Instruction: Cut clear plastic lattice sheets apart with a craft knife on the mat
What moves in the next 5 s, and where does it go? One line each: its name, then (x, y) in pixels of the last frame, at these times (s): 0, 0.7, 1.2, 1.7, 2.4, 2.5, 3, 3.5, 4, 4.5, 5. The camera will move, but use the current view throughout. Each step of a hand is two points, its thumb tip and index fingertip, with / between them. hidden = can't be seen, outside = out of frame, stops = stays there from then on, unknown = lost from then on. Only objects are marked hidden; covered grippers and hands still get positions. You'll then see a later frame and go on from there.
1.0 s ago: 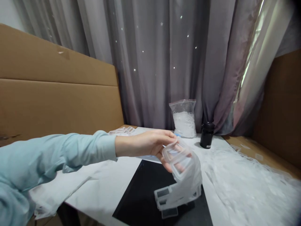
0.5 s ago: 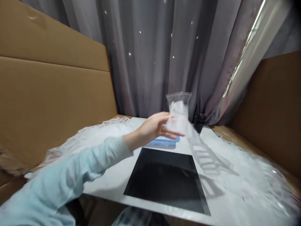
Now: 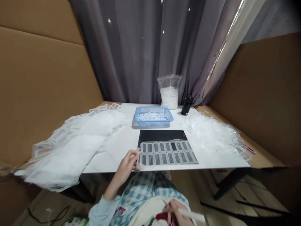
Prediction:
clear plastic lattice sheet: (167, 154) (167, 155) (164, 153) (161, 150) (153, 148) stops
white craft knife: hidden (189, 204) (207, 174) (180, 162) (152, 143) (151, 143) (152, 145) (154, 155) (150, 147) (151, 147) (152, 143)
left hand: (140, 154)/(135, 157) (143, 158)/(140, 147) (135, 150)/(136, 148) (132, 158)/(135, 152) (135, 163)/(140, 158) (135, 162)/(141, 158) (133, 162)/(140, 159) (134, 160)/(140, 158) (134, 161)/(140, 159) stops

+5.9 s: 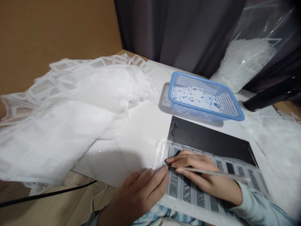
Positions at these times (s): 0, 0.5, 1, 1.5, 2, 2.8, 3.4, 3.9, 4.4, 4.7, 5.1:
white craft knife: (207, 173) (204, 203) (209, 184) (210, 193) (265, 160) (218, 186) (246, 167) (237, 163) (228, 180) (216, 210) (259, 153)
small clear plastic rectangle: hidden hidden hidden hidden (202, 126) (195, 131) stops
small clear plastic rectangle: hidden hidden hidden hidden hidden hidden (195, 139) (206, 141) stops
left hand: (161, 186)/(166, 176) (161, 184)/(167, 176) (156, 183)/(166, 176) (161, 185)/(168, 175) (159, 184)/(168, 176) (156, 186)/(172, 172) (153, 187)/(172, 171) (164, 188)/(182, 177) (163, 188)/(181, 174) stops
right hand: (180, 172)/(171, 171) (178, 174)/(170, 175) (180, 173)/(169, 171) (178, 174)/(168, 172) (215, 138)/(212, 136) (186, 176)/(179, 174) (209, 145)/(203, 138) (201, 163)/(201, 170) (196, 175)/(192, 180) (199, 172)/(195, 175) (230, 140)/(229, 144)

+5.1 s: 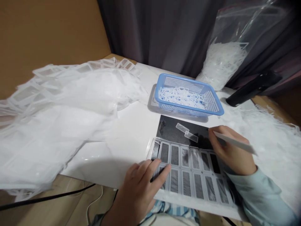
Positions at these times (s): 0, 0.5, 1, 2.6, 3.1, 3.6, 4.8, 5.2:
clear plastic lattice sheet: (193, 173) (193, 173) (193, 167) (203, 156) stops
white craft knife: (233, 142) outside (278, 184) outside outside outside (204, 196) (210, 210)
left hand: (152, 185)/(169, 169) (157, 175)/(164, 157) (166, 141)/(164, 142) unknown
right hand: (210, 133)/(211, 137) (280, 193)/(271, 186) (261, 166)/(265, 168) outside outside/(151, 225) outside (181, 184)/(172, 180) (190, 178)/(179, 168)

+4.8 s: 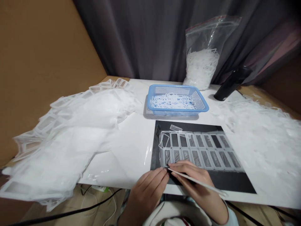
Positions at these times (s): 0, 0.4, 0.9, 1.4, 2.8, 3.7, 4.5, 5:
white craft knife: (195, 181) (200, 191) (222, 176) (211, 185) (227, 189) (240, 197) (238, 191) (231, 203)
left hand: (157, 186)/(169, 177) (156, 186)/(169, 177) (161, 183)/(174, 174) (162, 183)/(175, 170) (167, 181)/(183, 172) (168, 185)/(185, 171) (180, 181)/(194, 170) (177, 181)/(194, 171)
right hand: (176, 175)/(169, 173) (183, 169)/(173, 162) (197, 166)/(192, 165) (187, 176)/(182, 175) (202, 175)/(198, 173) (214, 170)/(207, 160) (211, 178)/(204, 175) (210, 176)/(199, 168)

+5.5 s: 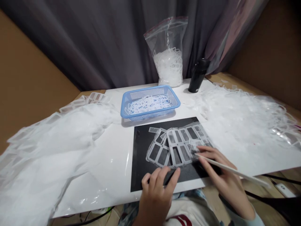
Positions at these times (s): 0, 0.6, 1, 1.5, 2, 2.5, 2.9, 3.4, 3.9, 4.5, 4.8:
clear plastic lattice sheet: (179, 144) (180, 144) (181, 144) (180, 144) (180, 144) (181, 144) (180, 144) (180, 144) (182, 146) (180, 147) (170, 154)
white craft knife: (230, 169) (221, 172) (221, 180) (243, 172) (233, 176) (229, 175) (242, 165) (228, 172) (252, 154) (238, 163) (241, 168)
left hand: (168, 179)/(179, 169) (178, 178)/(184, 165) (172, 181)/(184, 165) (185, 178)/(190, 166) (192, 179)/(194, 163) (192, 179)/(195, 163) (190, 179)/(195, 163) (190, 179)/(195, 163) (194, 181)/(198, 163) (150, 153)/(150, 155) (137, 175)/(135, 179)
right hand: (203, 159)/(199, 155) (197, 168)/(192, 167) (202, 164)/(191, 159) (213, 161)/(208, 158) (206, 166)/(197, 159) (208, 161)/(197, 156) (213, 159)/(206, 156) (206, 161)/(197, 160) (232, 140)/(224, 135) (210, 154)/(206, 153) (206, 158)/(201, 158)

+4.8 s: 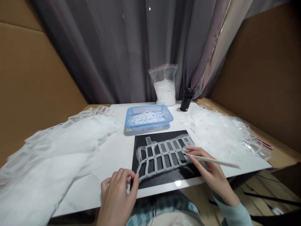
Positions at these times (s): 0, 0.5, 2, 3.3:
white craft knife: (213, 161) (178, 151) (185, 150) (193, 149)
left hand: (138, 173)/(135, 178) (163, 172)/(165, 159) (171, 170)/(173, 158) (170, 170)/(172, 159)
right hand: (191, 156)/(188, 157) (167, 154)/(165, 155) (175, 150)/(171, 153) (181, 149)/(177, 151)

